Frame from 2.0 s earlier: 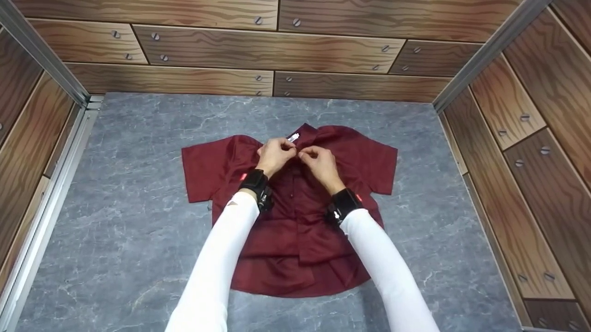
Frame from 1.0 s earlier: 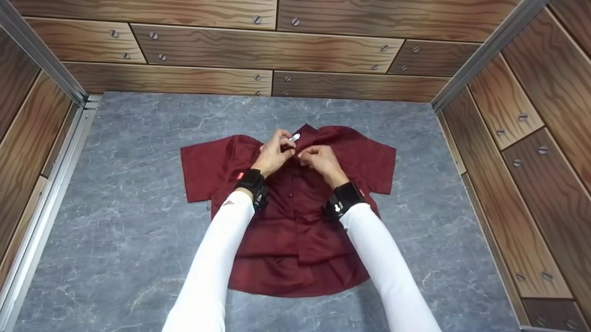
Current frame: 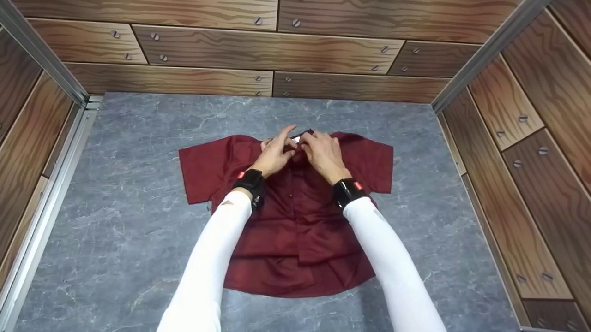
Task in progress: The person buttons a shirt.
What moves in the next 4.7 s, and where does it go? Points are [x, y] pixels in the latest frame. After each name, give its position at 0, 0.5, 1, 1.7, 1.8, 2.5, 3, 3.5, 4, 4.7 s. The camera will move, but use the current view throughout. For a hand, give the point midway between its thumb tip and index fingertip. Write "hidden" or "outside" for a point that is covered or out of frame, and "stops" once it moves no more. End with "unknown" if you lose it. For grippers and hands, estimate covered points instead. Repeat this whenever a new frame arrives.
left hand: [303, 144] [300, 143] [301, 140] [296, 154] [293, 156] [289, 145] [293, 161] [292, 180] [293, 182] [298, 175]

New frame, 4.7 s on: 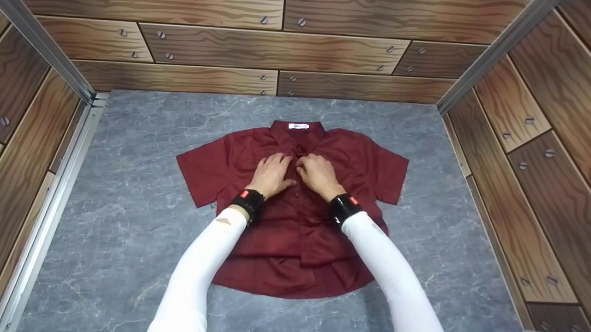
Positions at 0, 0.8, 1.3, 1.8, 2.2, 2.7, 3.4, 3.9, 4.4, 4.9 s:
right hand: [307, 172] [309, 174] [309, 171] [309, 168] [313, 171] [315, 180] [322, 173] [318, 171] [316, 174] [312, 175]

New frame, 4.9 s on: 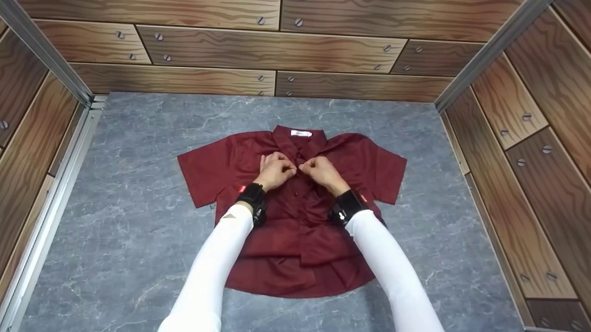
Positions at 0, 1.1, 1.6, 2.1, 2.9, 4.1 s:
right hand: [311, 175] [307, 177] [307, 176] [309, 177] [310, 177] [308, 157]

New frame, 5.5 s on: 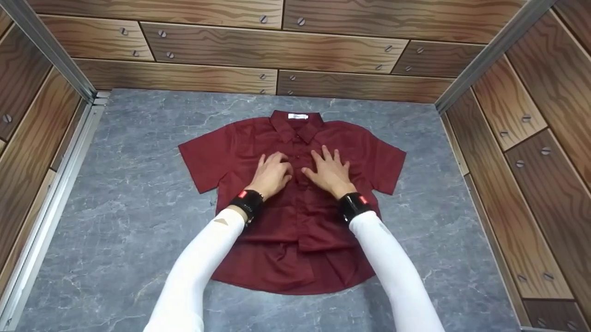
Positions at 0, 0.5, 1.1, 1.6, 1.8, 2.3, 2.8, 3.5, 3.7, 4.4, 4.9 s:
right hand: [316, 165] [317, 168] [312, 177] [308, 182] [308, 182] [309, 182] [310, 179] [315, 185] [316, 185] [310, 183] [307, 182]

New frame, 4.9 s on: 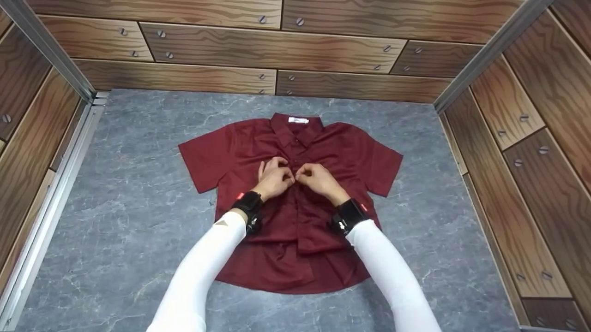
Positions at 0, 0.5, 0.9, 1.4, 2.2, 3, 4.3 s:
left hand: [301, 186] [300, 184] [302, 184] [302, 183] [302, 184] [304, 171] [297, 192]
right hand: [306, 182] [306, 183] [306, 183] [309, 184] [309, 185] [307, 178] [315, 192]

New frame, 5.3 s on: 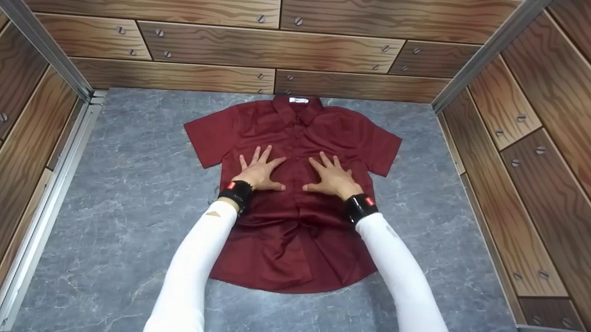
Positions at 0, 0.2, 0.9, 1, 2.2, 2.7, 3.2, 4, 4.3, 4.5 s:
right hand: [315, 177] [315, 176] [309, 189] stops

